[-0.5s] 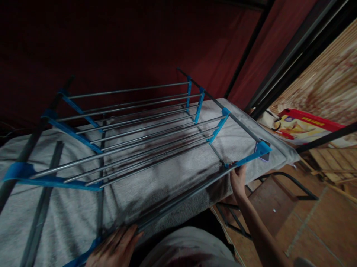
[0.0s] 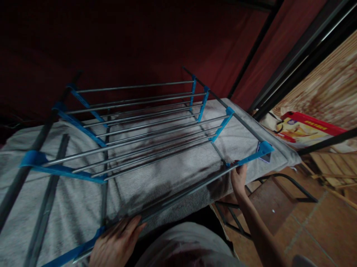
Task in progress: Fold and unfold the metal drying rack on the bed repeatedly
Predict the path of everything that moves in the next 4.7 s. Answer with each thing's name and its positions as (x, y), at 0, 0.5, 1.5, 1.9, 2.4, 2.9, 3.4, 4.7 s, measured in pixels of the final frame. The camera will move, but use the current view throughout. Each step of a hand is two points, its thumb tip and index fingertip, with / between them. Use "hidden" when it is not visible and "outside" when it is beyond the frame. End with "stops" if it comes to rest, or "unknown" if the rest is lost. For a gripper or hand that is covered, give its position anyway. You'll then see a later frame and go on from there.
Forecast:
metal drying rack with blue plastic joints: (155, 147) (161, 152) (155, 155) (156, 154) (155, 155) (154, 156) stops
left hand: (140, 229)/(142, 221) (145, 228)/(141, 226) (45, 263)/(80, 250) (49, 254)/(86, 251) (45, 253)/(86, 250) (46, 253)/(86, 247) outside/(61, 264) (27, 266)/(65, 258)

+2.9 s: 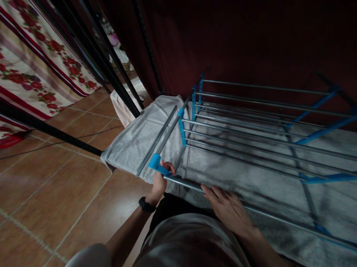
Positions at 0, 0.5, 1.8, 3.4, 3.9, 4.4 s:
metal drying rack with blue plastic joints: (239, 150) (241, 151) (241, 151) (243, 144) (249, 142) (249, 147)
right hand: (213, 199)/(202, 188) (210, 199)/(204, 188) (211, 195)/(206, 186) (211, 193)/(207, 183) stops

